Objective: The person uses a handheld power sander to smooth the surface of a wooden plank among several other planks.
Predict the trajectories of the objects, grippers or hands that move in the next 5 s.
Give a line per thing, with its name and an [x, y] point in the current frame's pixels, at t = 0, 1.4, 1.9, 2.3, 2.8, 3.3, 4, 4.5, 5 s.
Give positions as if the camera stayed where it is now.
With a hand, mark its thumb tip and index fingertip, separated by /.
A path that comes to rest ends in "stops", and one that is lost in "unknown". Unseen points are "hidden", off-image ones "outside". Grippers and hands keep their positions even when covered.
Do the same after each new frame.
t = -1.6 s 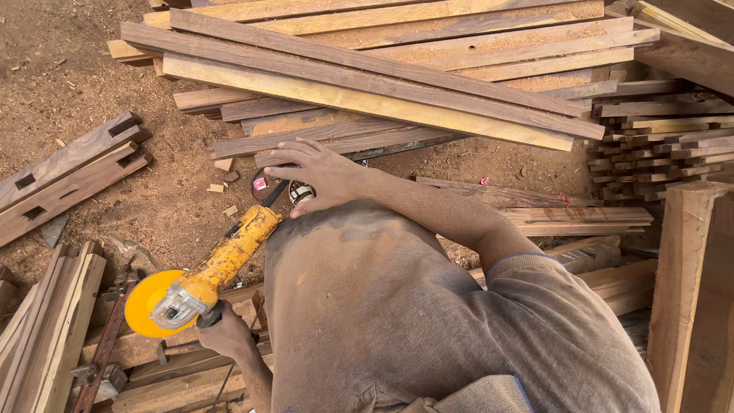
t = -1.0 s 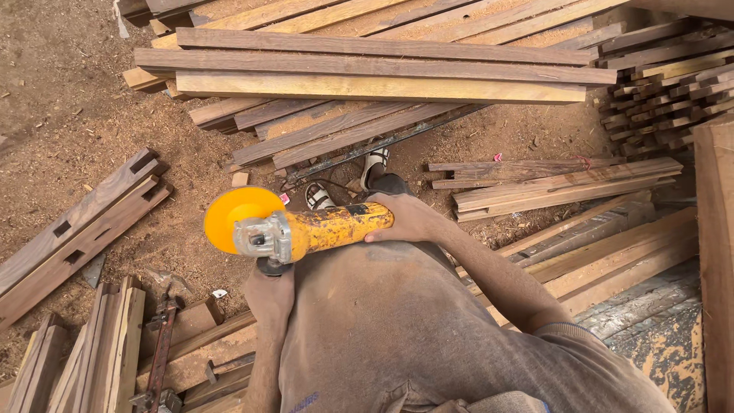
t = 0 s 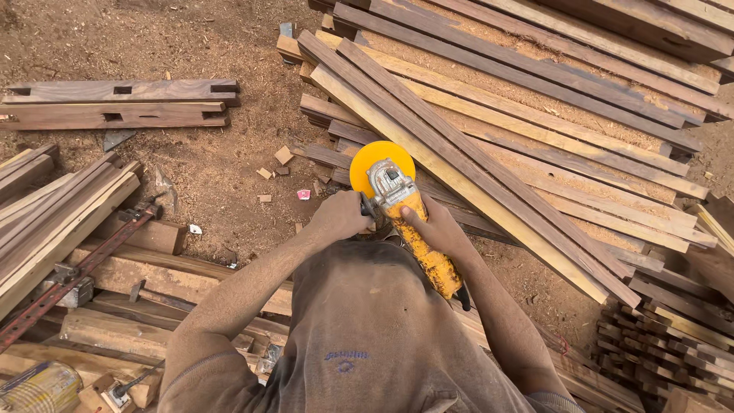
yellow power sander: [408, 218] [351, 128] [444, 192] [507, 252] [474, 227] [438, 187] [564, 307] [622, 364] [522, 267]
left hand: [371, 221]/[358, 216] [309, 117]/[301, 114] [401, 170]/[396, 163] [471, 225]/[467, 218] [432, 204]/[428, 198] [416, 179]/[404, 164] [535, 277]/[527, 268] [601, 327]/[596, 320] [489, 254]/[477, 246]
right hand: [403, 210]/[409, 200] [346, 104]/[352, 124] [450, 174]/[444, 184] [523, 243]/[506, 248] [484, 219]/[474, 222] [441, 175]/[438, 182] [583, 304]/[564, 304] [649, 362]/[615, 357] [532, 266]/[524, 263]

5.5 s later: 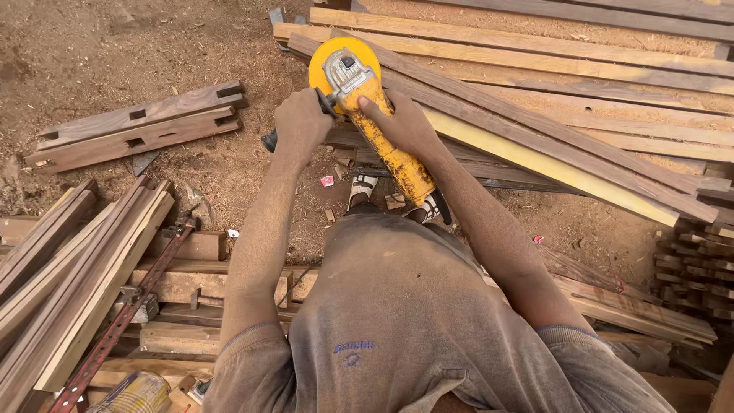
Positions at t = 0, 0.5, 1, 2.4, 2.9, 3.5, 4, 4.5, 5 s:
yellow power sander: [370, 112] [370, 107] [396, 106] [496, 170] [561, 209] [362, 110] [446, 145] [557, 213] [604, 247]
left hand: [325, 114]/[315, 111] [324, 106]/[321, 101] [348, 97]/[346, 93] [445, 156]/[439, 152] [521, 182]/[518, 173] [324, 99]/[311, 94] [401, 124]/[395, 119] [530, 178]/[527, 170] [585, 208]/[586, 199]
right hand: [360, 102]/[374, 103] [356, 89]/[369, 100] [383, 84]/[391, 98] [497, 159]/[498, 163] [579, 200]/[558, 208] [361, 91]/[360, 103] [451, 128]/[443, 144] [579, 205]/[549, 212] [638, 241]/[600, 239]

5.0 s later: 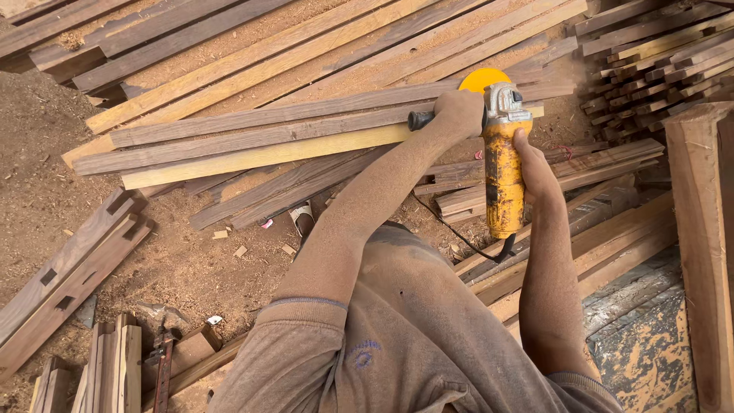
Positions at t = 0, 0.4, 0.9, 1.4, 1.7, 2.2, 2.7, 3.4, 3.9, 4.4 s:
yellow power sander: [505, 149] [379, 155] [261, 164] [394, 168] [440, 177] [480, 204] [441, 198] [463, 201] [418, 176] [216, 142]
left hand: [471, 124]/[469, 114] [332, 144]/[327, 140] [226, 167]/[207, 168] [356, 149]/[347, 143] [407, 155]/[394, 145] [443, 177]/[439, 171] [408, 179]/[403, 170] [429, 175]/[426, 167] [377, 152]/[373, 144] [181, 158]/[169, 158]
right hand: [525, 131]/[498, 145] [380, 140]/[372, 155] [245, 155]/[252, 172] [407, 156]/[383, 166] [460, 166]/[428, 174] [499, 202]/[466, 200] [457, 196]/[435, 203] [483, 199]/[449, 199] [439, 169]/[405, 177] [214, 148]/[231, 139]

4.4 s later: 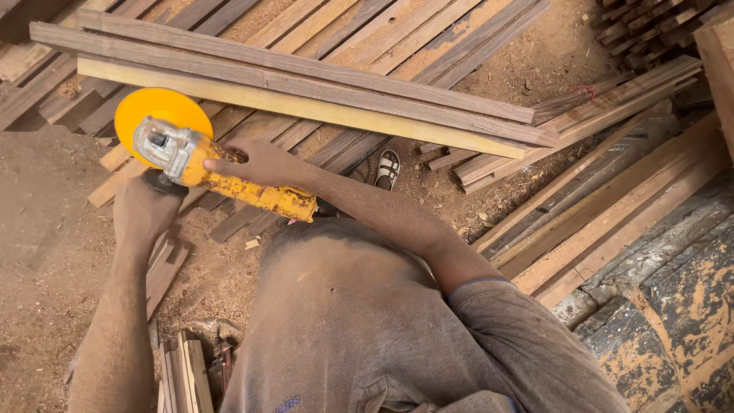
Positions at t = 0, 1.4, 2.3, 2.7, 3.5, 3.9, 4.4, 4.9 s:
yellow power sander: [212, 163] [272, 300] [170, 214] [170, 204] [156, 198] [172, 196] [204, 195] [258, 180]
bundle of three wooden planks: [300, 86] [301, 80] [287, 105] stops
left hand: [182, 183]/[172, 185] [275, 326]/[274, 331] [171, 238]/[167, 241] [172, 226]/[166, 228] [155, 221]/[154, 219] [167, 224]/[168, 221] [193, 222]/[191, 217] [236, 197]/[234, 194]
right hand: [208, 168]/[227, 158] [305, 119]/[265, 62] [154, 228]/[137, 192] [151, 211]/[141, 175] [129, 211]/[124, 176] [152, 205]/[145, 172] [188, 203]/[184, 167] [244, 187]/[246, 152]

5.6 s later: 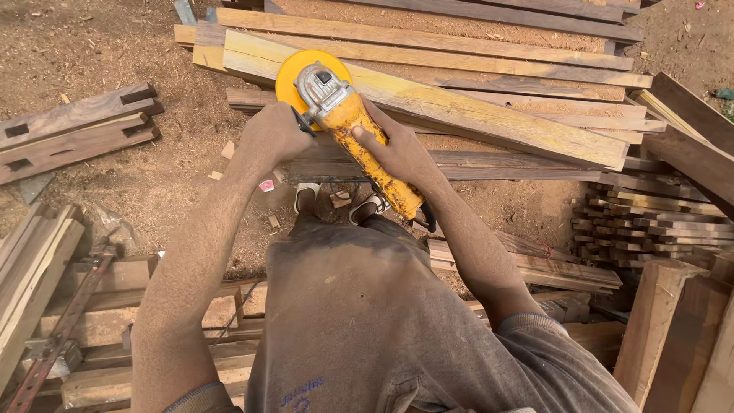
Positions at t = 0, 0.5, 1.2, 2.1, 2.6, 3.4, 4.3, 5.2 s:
yellow power sander: [350, 128] [496, 169] [548, 179] [390, 133] [505, 181] [537, 190] [461, 163] [558, 224]
left hand: [310, 144]/[290, 134] [448, 160]/[440, 156] [509, 154]/[505, 146] [353, 121]/[331, 109] [473, 150]/[465, 145] [506, 162]/[499, 156] [434, 136]/[418, 132] [538, 188]/[533, 178]
right hand: [353, 133]/[362, 96] [511, 172]/[517, 145] [570, 180]/[566, 162] [399, 126]/[400, 136] [522, 177]/[503, 182] [554, 186]/[529, 193] [482, 151]/[457, 165] [582, 223]/[545, 222]

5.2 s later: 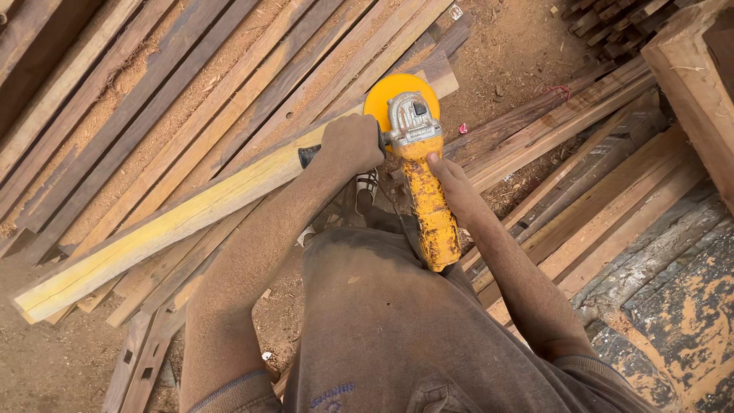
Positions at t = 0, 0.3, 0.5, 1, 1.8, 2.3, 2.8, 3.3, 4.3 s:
yellow power sander: [420, 166] [393, 174] [388, 179] [386, 192] [390, 192] [391, 183] [343, 189] [195, 199] [64, 160]
left hand: [370, 155]/[363, 145] [348, 163]/[339, 154] [344, 165]/[332, 158] [340, 171]/[335, 163] [348, 160]/[343, 153] [352, 153]/[349, 144] [300, 165]/[294, 156] [156, 200]/[142, 203] [63, 170]/[62, 170]
right hand: [432, 153]/[411, 171] [406, 161]/[389, 173] [400, 168]/[387, 183] [402, 187]/[390, 192] [408, 187]/[393, 184] [410, 179]/[394, 186] [357, 183]/[343, 192] [177, 207]/[206, 188] [17, 199]/[68, 153]

